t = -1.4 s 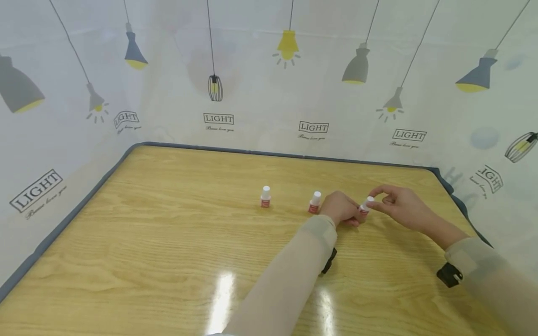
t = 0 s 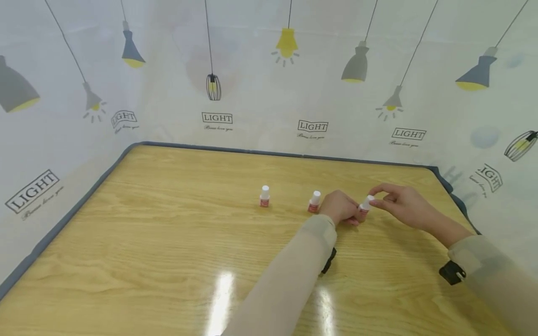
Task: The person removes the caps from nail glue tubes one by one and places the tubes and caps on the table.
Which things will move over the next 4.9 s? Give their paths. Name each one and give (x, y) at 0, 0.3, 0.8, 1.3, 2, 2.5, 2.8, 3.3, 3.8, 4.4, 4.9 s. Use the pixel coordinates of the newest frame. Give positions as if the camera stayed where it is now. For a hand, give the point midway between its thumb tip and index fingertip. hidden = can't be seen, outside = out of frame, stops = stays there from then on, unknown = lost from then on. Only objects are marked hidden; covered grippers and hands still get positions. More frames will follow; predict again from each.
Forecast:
white nail glue cap: (369, 200) (370, 198) (371, 197) (379, 191) (386, 201) (386, 208) (384, 207) (378, 211) stops
left hand: (359, 215) (360, 214) (361, 214) (361, 214) (360, 214) (361, 214) (361, 214) (361, 213) (361, 213) (358, 204) (367, 205)
right hand: (365, 197) (366, 195) (368, 193) (375, 187) (383, 202) (377, 207) (375, 206) (370, 210) (367, 211) (371, 203) (373, 187)

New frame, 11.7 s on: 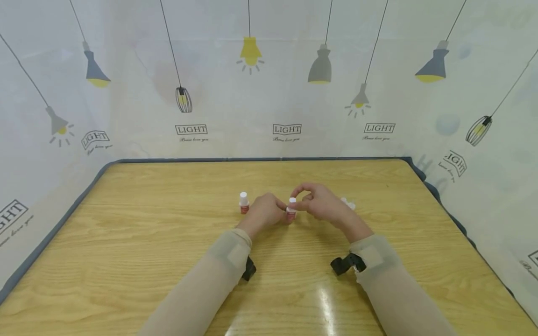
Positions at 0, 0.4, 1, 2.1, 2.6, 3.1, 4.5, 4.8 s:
white nail glue cap: (293, 202) (292, 201) (294, 201) (303, 199) (305, 204) (306, 211) stops
right hand: (290, 199) (289, 201) (289, 202) (299, 201) (301, 205) (304, 211) (304, 211) (303, 206)

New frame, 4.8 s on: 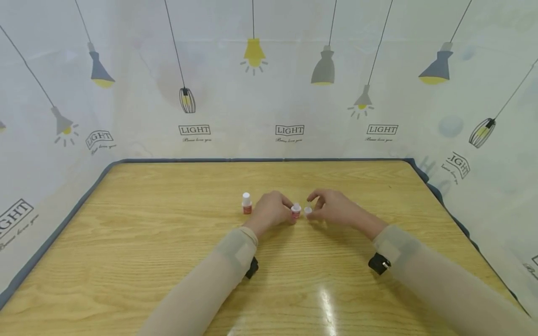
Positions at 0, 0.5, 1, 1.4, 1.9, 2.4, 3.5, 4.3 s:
left hand: (295, 213) (293, 204) (272, 187) (250, 176) (243, 185) (250, 202) (254, 208) (253, 210)
right hand: (306, 207) (309, 193) (290, 181) (266, 175) (249, 179) (245, 188) (246, 197) (247, 199)

